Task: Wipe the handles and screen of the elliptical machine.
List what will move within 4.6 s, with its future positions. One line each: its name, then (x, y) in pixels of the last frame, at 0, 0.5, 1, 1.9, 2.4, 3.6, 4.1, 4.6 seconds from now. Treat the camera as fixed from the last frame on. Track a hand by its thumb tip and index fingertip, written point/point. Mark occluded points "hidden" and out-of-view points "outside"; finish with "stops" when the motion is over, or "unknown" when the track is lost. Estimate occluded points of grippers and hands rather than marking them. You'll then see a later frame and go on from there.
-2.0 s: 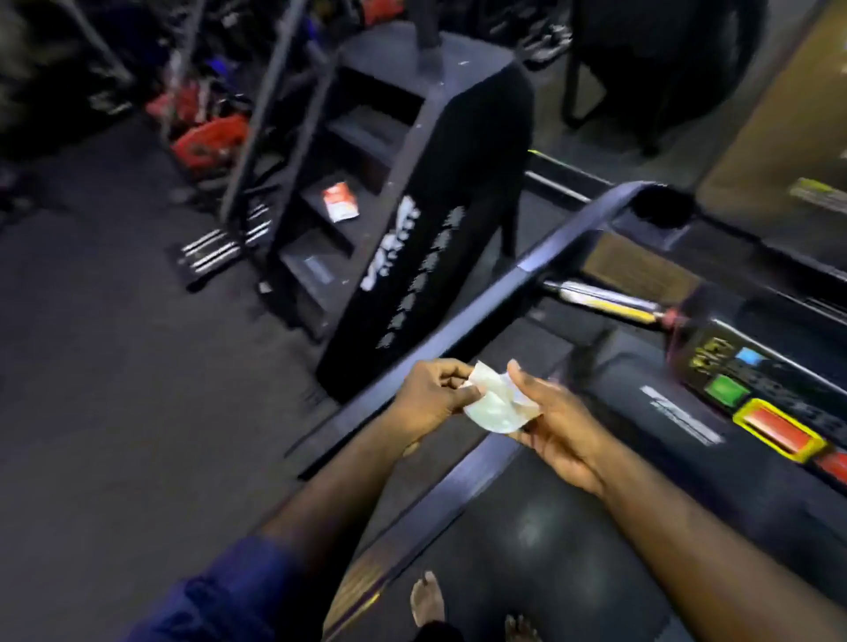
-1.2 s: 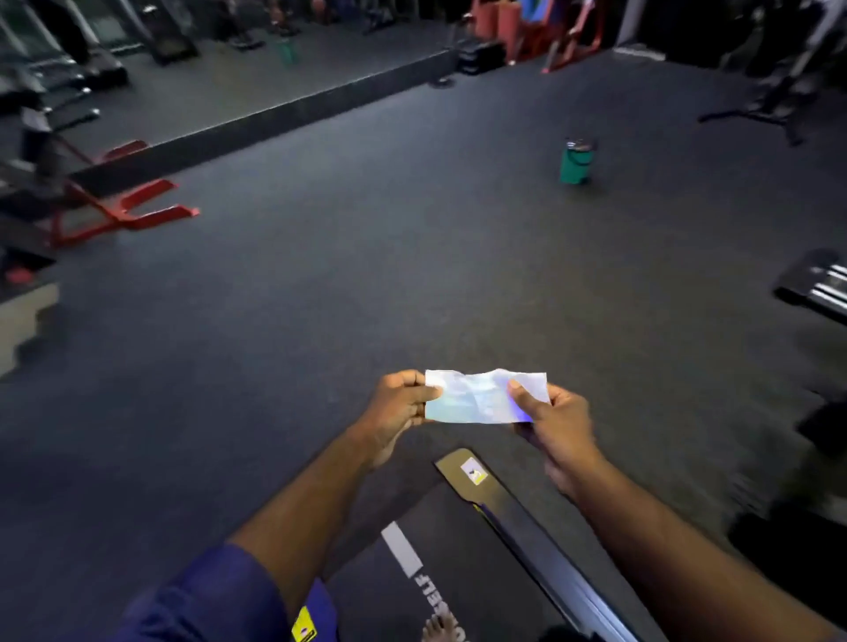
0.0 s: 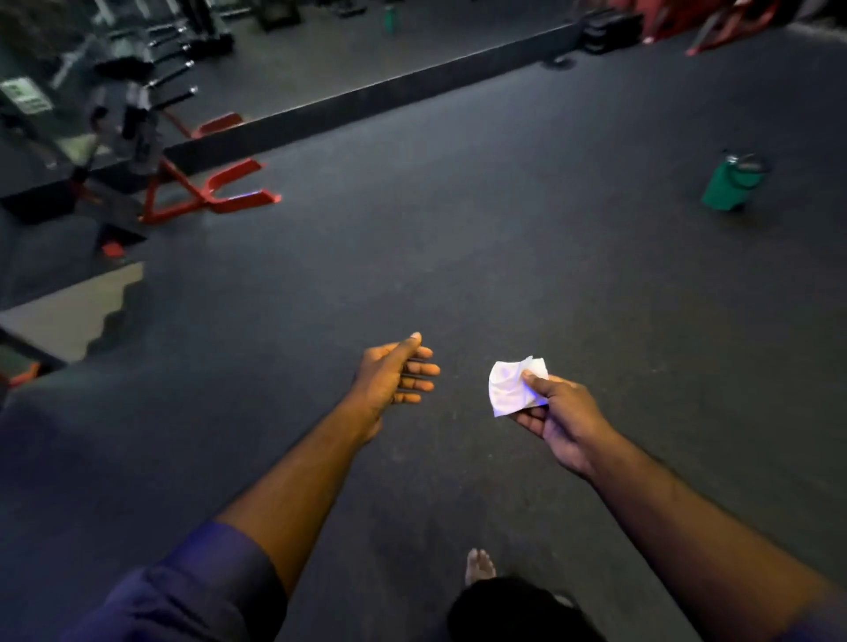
white cleaning wipe: (516, 385) (682, 281) outside outside outside hidden hidden hidden
left hand: (418, 335)/(430, 356) (639, 227)/(640, 246) outside outside outside unknown
right hand: (522, 380)/(513, 377) (694, 278)/(687, 276) outside outside outside unknown

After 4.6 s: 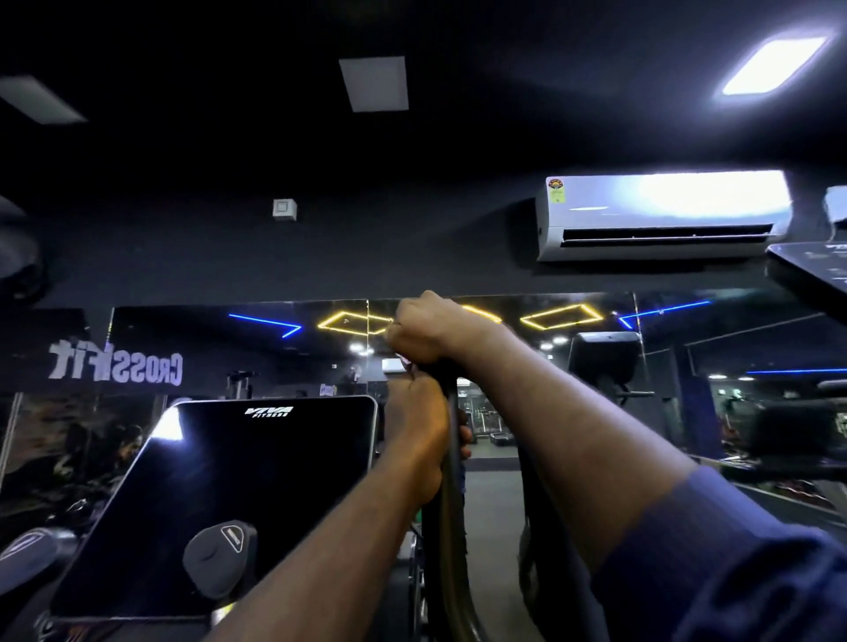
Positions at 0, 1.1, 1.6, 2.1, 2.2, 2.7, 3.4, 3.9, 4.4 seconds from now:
white cleaning wipe: hidden (403, 349) (426, 319) (421, 332) (408, 350) (428, 327) (443, 344) (461, 366) (531, 405)
left hand: (425, 374)/(448, 385) (423, 373)/(453, 383) (415, 368)/(447, 388) (387, 352)/(444, 387) (376, 347)/(440, 381) (424, 357)/(450, 385) (401, 349)/(455, 385) (399, 341)/(451, 383) (405, 339)/(454, 396)
right hand: (396, 333)/(402, 350) (399, 331)/(412, 352) (439, 323)/(414, 321) (440, 358)/(417, 332) (425, 366)/(400, 335) (430, 339)/(420, 319) (451, 359)/(434, 330) (490, 385)/(454, 363) (558, 462)/(512, 437)

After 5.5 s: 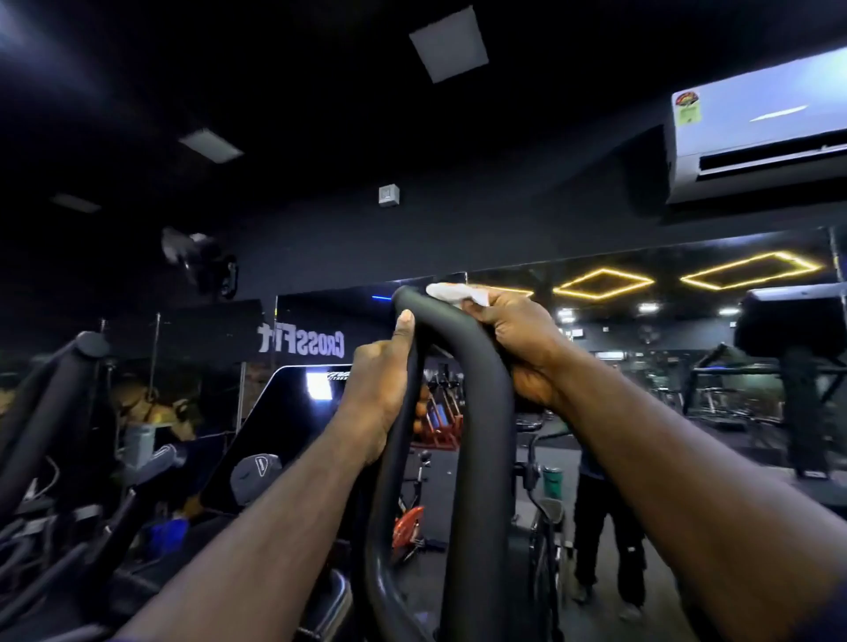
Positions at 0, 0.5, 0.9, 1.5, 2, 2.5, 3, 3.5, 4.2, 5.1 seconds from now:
white cleaning wipe: (457, 294) (486, 310) (519, 423) (484, 391) (469, 407) (429, 286) (415, 444) (438, 477) (422, 459) outside
left hand: (410, 306)/(435, 357) (416, 314)/(427, 360) (417, 312)/(427, 361) (408, 317)/(425, 363) (401, 312)/(422, 356) (386, 309)/(420, 355) (401, 315)/(419, 358) (426, 343)/(417, 369) (432, 365)/(415, 363) (420, 415)/(407, 389)
right hand: (466, 320)/(442, 306) (485, 330)/(468, 312) (530, 448)/(520, 392) (491, 437)/(463, 420) (467, 376)/(440, 326) (454, 277)/(447, 247) (455, 424)/(407, 393) (485, 535)/(444, 490) (460, 488)/(428, 445) outside

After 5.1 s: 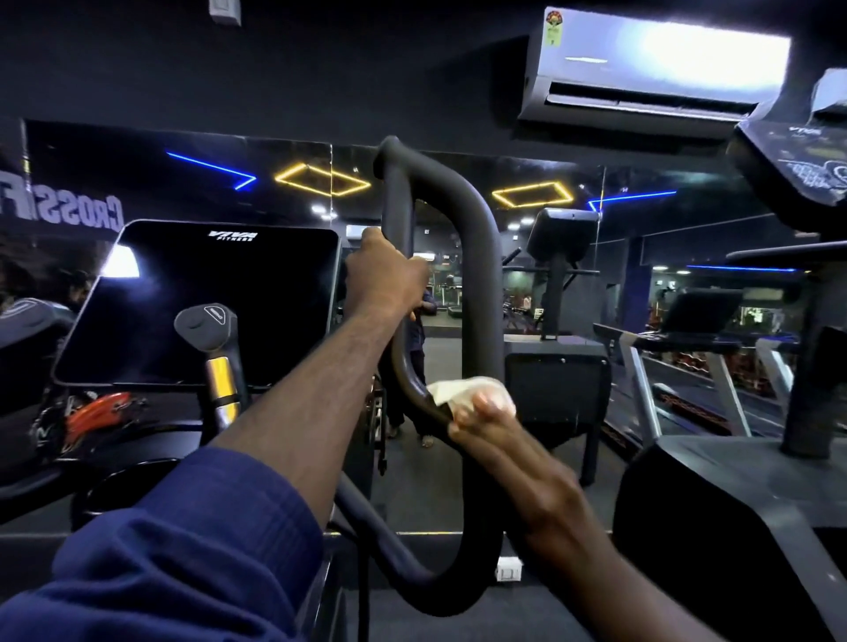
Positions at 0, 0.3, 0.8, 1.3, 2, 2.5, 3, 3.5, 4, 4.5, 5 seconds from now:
white cleaning wipe: (470, 397) (492, 240) (527, 283) (482, 265) (456, 163) (501, 198) (507, 304) (463, 373) (450, 454) (465, 426) (440, 450)
left hand: (411, 259)/(388, 238) (427, 258)/(399, 249) (415, 260)/(401, 254) (407, 263)/(396, 255) (403, 264)/(394, 258) (411, 264)/(397, 259) (410, 291)/(400, 286) (416, 341)/(408, 328) (415, 354)/(407, 336) stops
right hand: (485, 453)/(461, 422) (524, 290)/(513, 253) (520, 312)/(523, 277) (475, 270)/(469, 246) (453, 207)/(443, 182) (494, 245)/(496, 210) (497, 338)/(502, 301) (498, 431)/(471, 400) (472, 492)/(448, 465) (509, 511)/(464, 450) (496, 479)/(468, 449)

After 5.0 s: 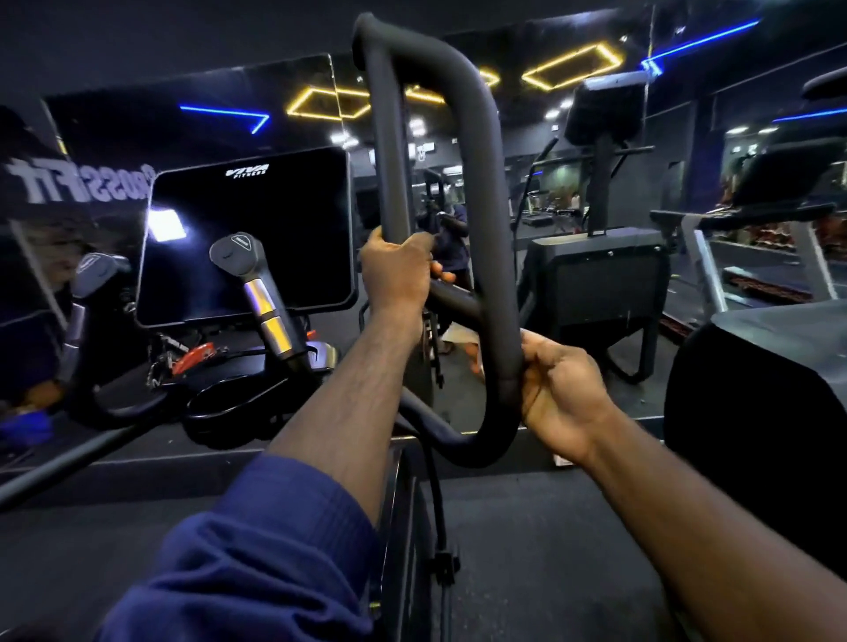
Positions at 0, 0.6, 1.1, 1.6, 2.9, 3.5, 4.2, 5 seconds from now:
white cleaning wipe: (463, 335) (502, 358) (542, 294) (417, 242) (354, 108) (349, 64) (364, 111) (411, 101)
left hand: (427, 249)/(414, 231) (429, 252)/(419, 244) (429, 240)/(417, 242) (331, 194)/(394, 229) (288, 157)/(362, 179) (273, 120)/(354, 147) (291, 140)/(366, 164) (299, 179)/(372, 205)
right hand: (518, 354)/(491, 331) (513, 360)/(480, 353) (557, 305)/(532, 271) (432, 317)/(399, 247) (337, 192)/(354, 108) (320, 165)/(344, 88) (361, 101)/(371, 113) (406, 113)/(387, 120)

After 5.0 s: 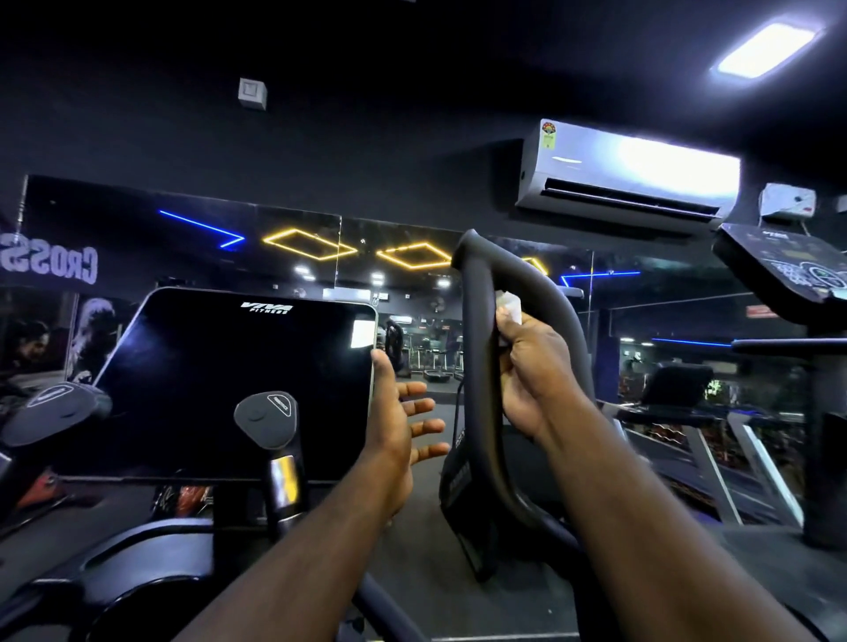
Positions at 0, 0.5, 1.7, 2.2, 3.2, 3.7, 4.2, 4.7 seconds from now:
white cleaning wipe: (510, 311) (489, 326) hidden (453, 485) hidden hidden hidden (541, 539)
left hand: (376, 352)/(431, 387) (416, 376)/(493, 419) (413, 392)/(518, 453) (340, 379)/(433, 422) (508, 361)/(500, 397) (511, 373)/(493, 408) (513, 375)/(486, 409) (505, 391)/(475, 416)
right hand: (501, 319)/(480, 319) (480, 352)/(472, 315) (453, 353)/(464, 363) (479, 525)/(485, 530) (532, 564)/(496, 551) (585, 559)/(547, 502) (531, 515)/(496, 472) (574, 591)/(551, 510)

